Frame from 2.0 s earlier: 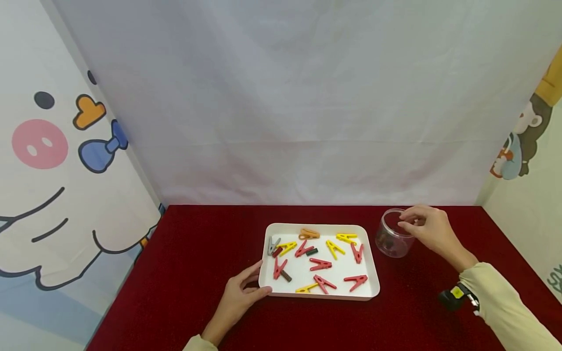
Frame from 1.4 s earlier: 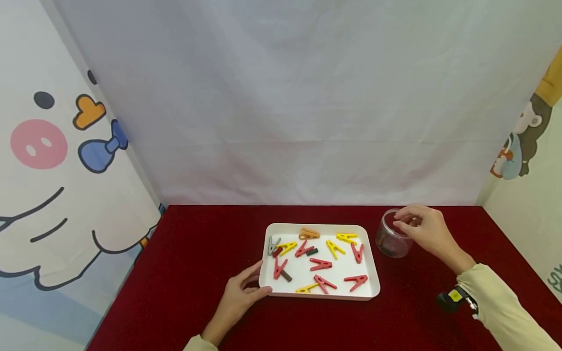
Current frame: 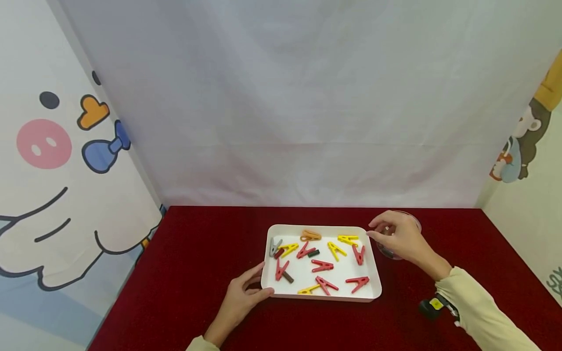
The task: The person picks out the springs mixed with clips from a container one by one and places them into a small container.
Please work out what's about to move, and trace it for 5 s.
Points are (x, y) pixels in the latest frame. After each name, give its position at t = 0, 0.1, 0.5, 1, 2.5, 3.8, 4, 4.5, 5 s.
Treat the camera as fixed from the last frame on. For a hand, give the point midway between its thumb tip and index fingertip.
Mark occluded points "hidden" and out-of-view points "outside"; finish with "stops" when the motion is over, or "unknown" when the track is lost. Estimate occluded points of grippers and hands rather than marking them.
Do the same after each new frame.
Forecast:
right hand: (361, 228) (359, 228) (352, 231) (345, 232) (329, 238) (315, 243) (314, 244) (309, 247) (305, 249)

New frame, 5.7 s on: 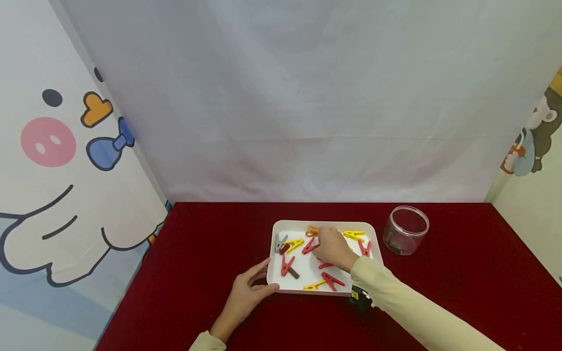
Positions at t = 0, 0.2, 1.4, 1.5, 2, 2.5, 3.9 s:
dark green spring: hidden hidden (330, 244) (331, 244) (335, 243) (339, 242) (351, 240)
right hand: (312, 246) (314, 246) (322, 243) (323, 242) (327, 241) (330, 241) (340, 238)

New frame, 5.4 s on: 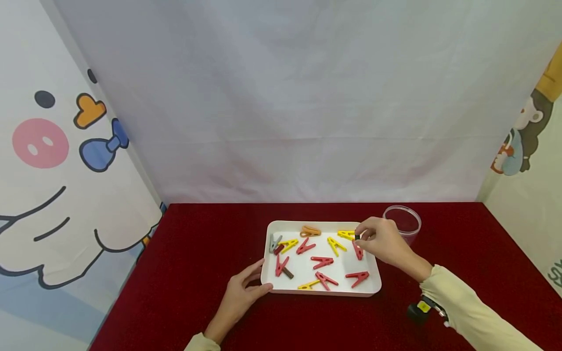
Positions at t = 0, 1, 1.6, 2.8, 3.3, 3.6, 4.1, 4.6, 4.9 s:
dark green spring: (358, 237) (369, 233) (378, 225) (396, 218) (399, 217) (400, 217) stops
right hand: (348, 235) (359, 231) (368, 224) (384, 217) (388, 217) stops

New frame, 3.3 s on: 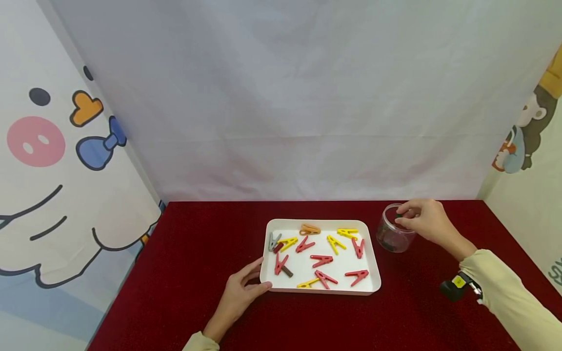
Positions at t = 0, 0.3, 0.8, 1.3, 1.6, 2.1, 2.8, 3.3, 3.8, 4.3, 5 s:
right hand: (388, 216) (388, 215) (389, 216) (391, 216) (391, 217) (392, 217) (386, 215) (379, 216) (373, 218) (363, 222) (352, 230)

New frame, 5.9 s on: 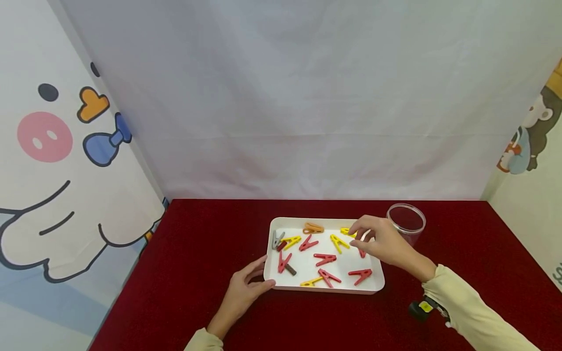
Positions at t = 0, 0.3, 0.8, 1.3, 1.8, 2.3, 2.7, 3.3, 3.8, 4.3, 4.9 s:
right hand: (343, 236) (338, 238) (330, 243) (324, 246) (317, 250) (310, 256) (303, 258) (297, 259) (293, 261) (288, 263) (290, 265)

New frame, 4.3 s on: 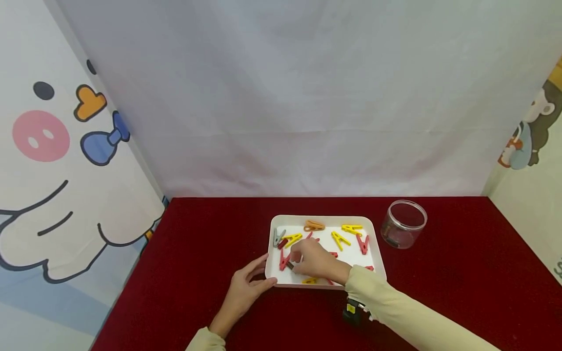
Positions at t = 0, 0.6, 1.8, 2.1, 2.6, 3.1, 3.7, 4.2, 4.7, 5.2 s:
brown spring: (291, 265) (292, 267) (305, 264) (307, 264) (313, 263) (319, 261) (332, 258) (344, 255) (351, 251) (359, 246)
right hand: (289, 260) (291, 263) (303, 260) (305, 261) (310, 261) (315, 259) (327, 257) (338, 253) (345, 249) (352, 244)

